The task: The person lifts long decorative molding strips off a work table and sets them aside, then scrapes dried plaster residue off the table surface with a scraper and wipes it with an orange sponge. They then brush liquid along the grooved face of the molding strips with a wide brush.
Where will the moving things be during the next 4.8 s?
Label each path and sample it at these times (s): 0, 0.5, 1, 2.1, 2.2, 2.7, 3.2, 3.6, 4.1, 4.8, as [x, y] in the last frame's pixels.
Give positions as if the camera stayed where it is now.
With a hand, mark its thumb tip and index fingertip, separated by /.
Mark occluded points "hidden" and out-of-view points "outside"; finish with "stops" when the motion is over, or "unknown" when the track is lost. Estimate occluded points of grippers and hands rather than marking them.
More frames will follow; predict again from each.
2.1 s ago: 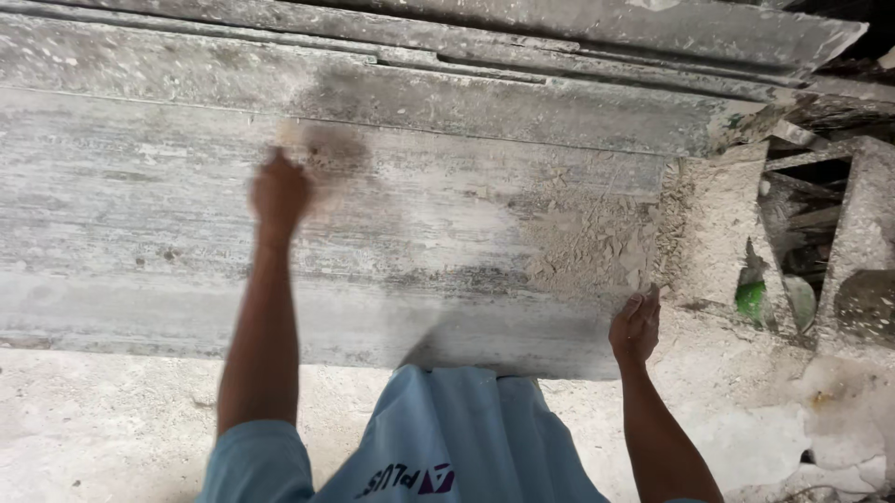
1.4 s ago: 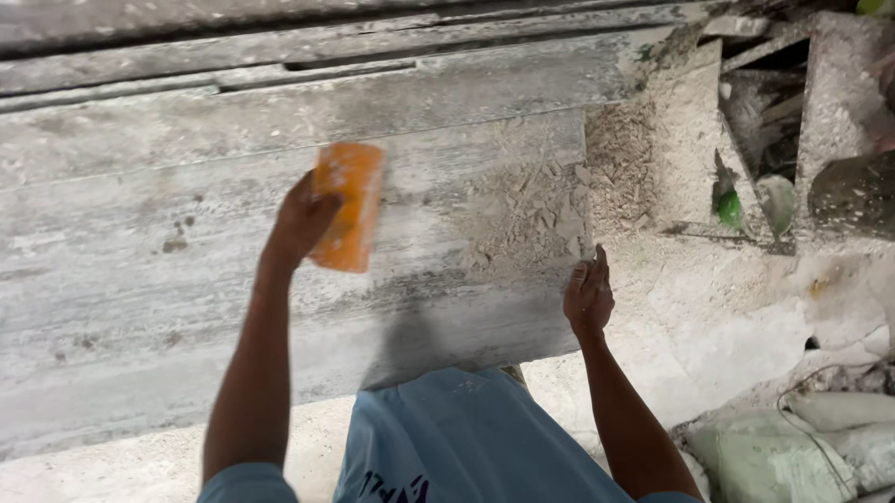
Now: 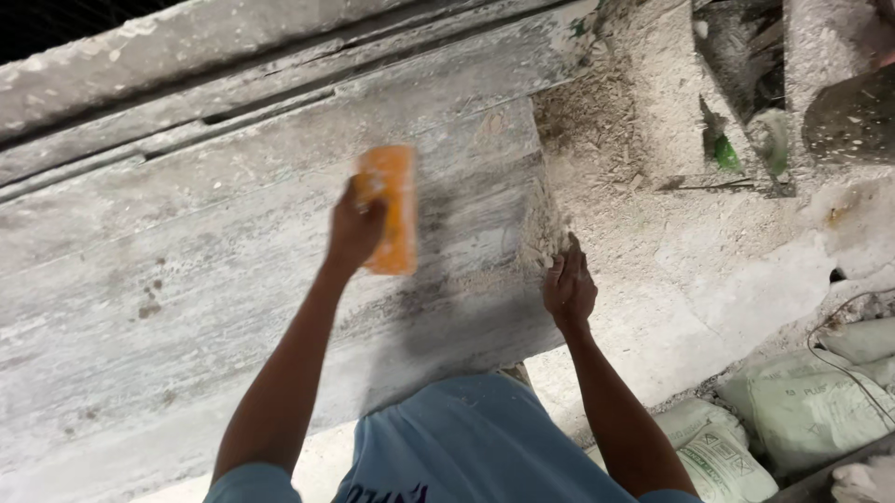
orange plastic scraper: [387, 210] [451, 174] [500, 254] [494, 240] [478, 246] [466, 255] [463, 263] [479, 228] [524, 129] [437, 328]
left hand: [395, 190]/[392, 169] [441, 169]/[433, 140] [482, 247]/[470, 233] [484, 224]/[459, 205] [467, 232]/[446, 212] [470, 237]/[449, 221] [473, 246]/[462, 232] [471, 213]/[455, 196] [525, 139]/[515, 116] [430, 335]/[419, 315]
right hand: [560, 256]/[574, 234] [560, 251]/[573, 229] [564, 239]/[565, 210] [577, 200]/[544, 201] [580, 193]/[544, 197] [584, 186]/[551, 187] [580, 195]/[553, 202] [614, 195]/[595, 183] [598, 175]/[586, 167] [469, 215]/[451, 192]

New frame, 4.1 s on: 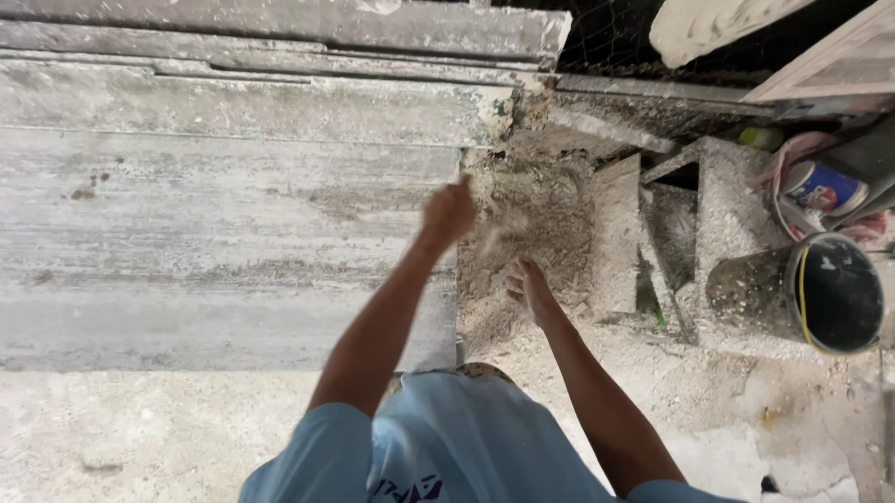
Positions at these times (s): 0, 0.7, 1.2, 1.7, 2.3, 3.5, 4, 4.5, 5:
orange plastic scraper: [463, 189] [328, 309] [190, 485] outside outside outside outside outside outside
left hand: [460, 195]/[460, 178] [313, 312]/[314, 297] outside outside outside outside outside outside outside
right hand: [520, 255]/[519, 253] [392, 230]/[388, 213] [144, 443]/[162, 452] outside outside outside outside outside outside

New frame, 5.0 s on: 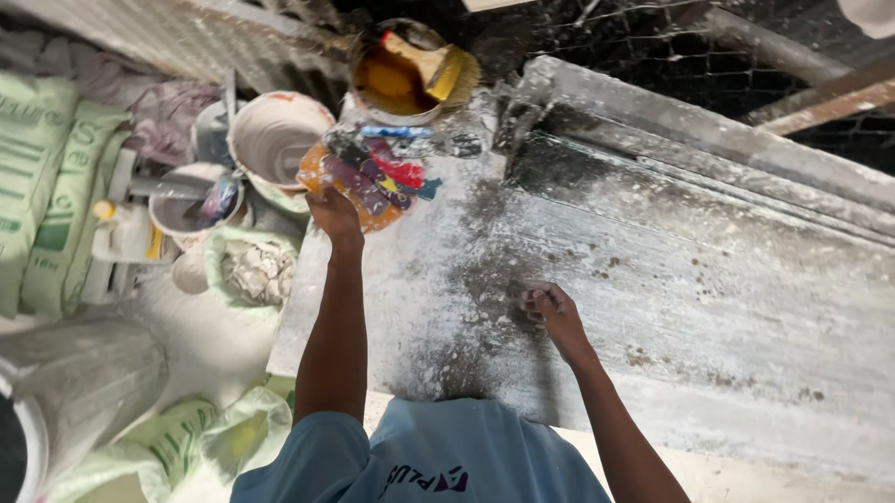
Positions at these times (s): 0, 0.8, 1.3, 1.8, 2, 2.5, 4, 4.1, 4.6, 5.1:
long dark green molding strip: [699, 217] [813, 231] [795, 234] [760, 347] [724, 391] [717, 407] [702, 414] [700, 415] [714, 421] [706, 417]
left hand: [318, 167]/[309, 165] [592, 178]/[611, 144] [584, 180]/[597, 169] [526, 322]/[535, 321] [507, 395]/[512, 397] [474, 401]/[472, 399] [529, 417]/[539, 390] [528, 417]/[541, 386] [471, 358]/[445, 359] [472, 359]/[442, 361]
right hand: [538, 291]/[530, 285] [588, 327]/[572, 336] [628, 397]/[616, 386] [701, 404]/[690, 391] [756, 413]/[736, 398] [740, 419]/[718, 401] [676, 439]/[695, 443] [669, 432]/[694, 438] [661, 423]/[692, 430] [674, 421]/[702, 426]

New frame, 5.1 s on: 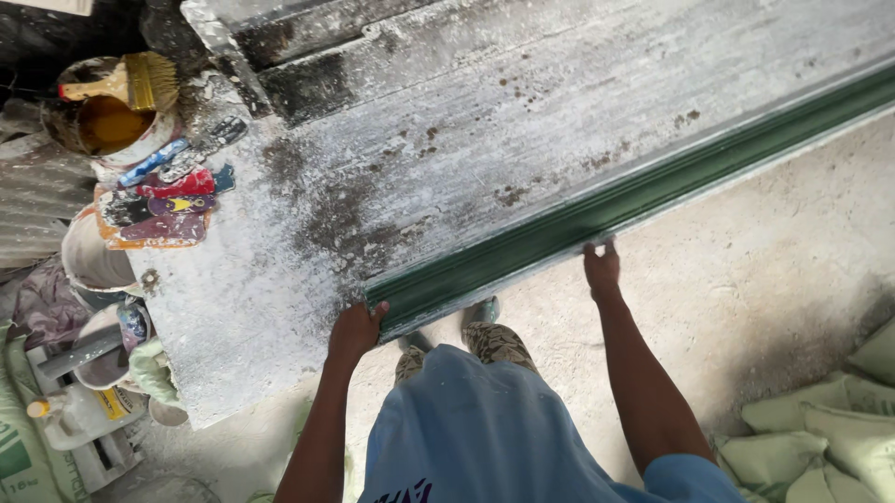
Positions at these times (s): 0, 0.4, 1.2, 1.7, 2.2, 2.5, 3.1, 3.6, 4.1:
long dark green molding strip: [615, 203] [595, 233] stops
long olive green molding strip: [420, 42] [420, 42] outside [589, 57] [606, 128] [588, 126] [598, 130] [620, 115] [594, 118]
left hand: [385, 299]/[368, 320] [393, 155]/[375, 134] [392, 72]/[352, 38] [412, 179]/[418, 172] [396, 258]/[384, 249] [418, 236]/[412, 228] [429, 245]/[423, 236] [455, 233]/[433, 188] [339, 218]/[315, 236]
right hand: [584, 225]/[612, 212] [589, 147]/[586, 158] [593, 95]/[583, 101] [660, 53]/[640, 56] [630, 128]/[619, 139] [658, 109]/[646, 124] [655, 128]/[637, 144] [632, 144]/[649, 133] [572, 168]/[582, 152]

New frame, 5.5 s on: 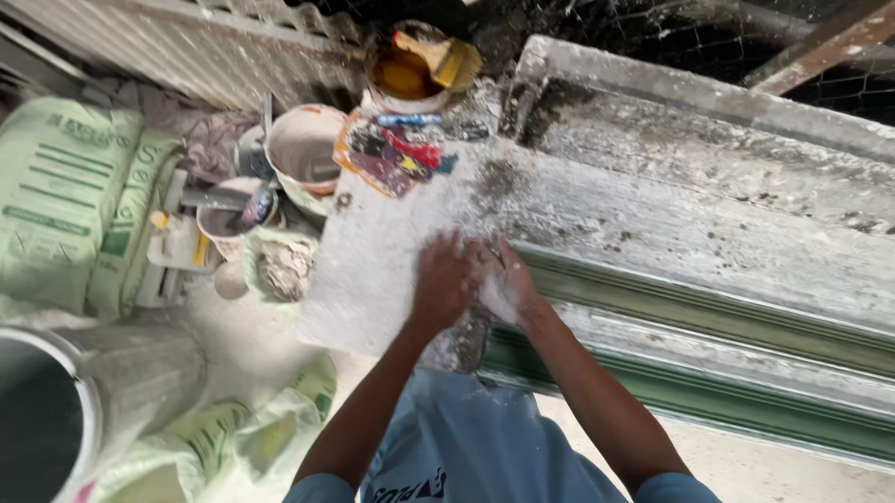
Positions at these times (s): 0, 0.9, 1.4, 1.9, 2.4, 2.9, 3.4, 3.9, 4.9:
wide paintbrush with wooden handle: [438, 56] [435, 61] [421, 63] [392, 53] [435, 124] [627, 392] outside outside outside
left hand: [473, 274]/[470, 239] [444, 40]/[437, 52] [427, 68]/[425, 57] [403, 70]/[401, 51] [412, 120]/[422, 116] [594, 399]/[625, 394] outside outside outside
right hand: [504, 235]/[460, 238] [479, 234]/[514, 209] [484, 238]/[515, 215] [497, 242]/[508, 231] [538, 316]/[542, 302] [639, 466]/[638, 455] outside outside outside

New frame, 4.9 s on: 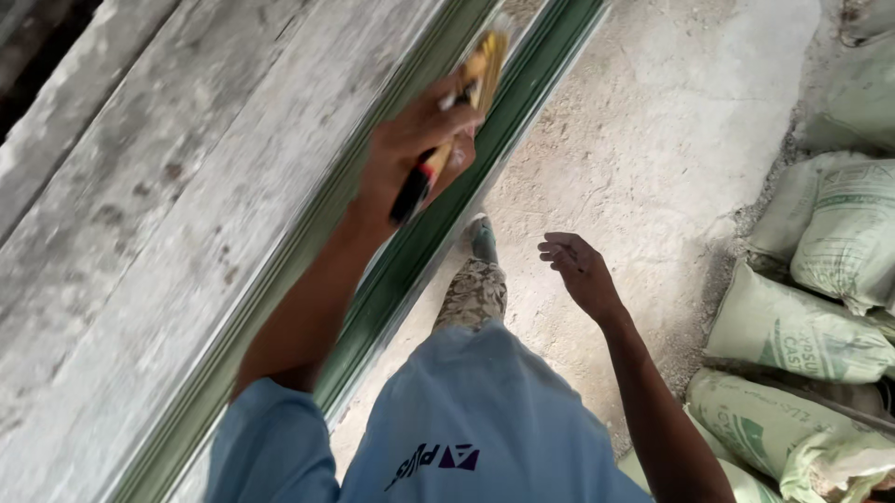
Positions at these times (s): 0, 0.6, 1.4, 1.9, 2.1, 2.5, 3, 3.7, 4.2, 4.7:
wide paintbrush with wooden handle: [454, 119] outside outside [212, 280] [101, 398] outside outside outside outside outside
left hand: [471, 142]/[471, 119] outside outside [241, 259]/[226, 242] [140, 411]/[117, 409] outside outside outside outside outside
right hand: [556, 250]/[547, 241] [610, 132]/[599, 132] [592, 34]/[577, 40] [406, 189]/[398, 190] [329, 284]/[324, 282] [227, 405]/[226, 401] outside outside outside outside

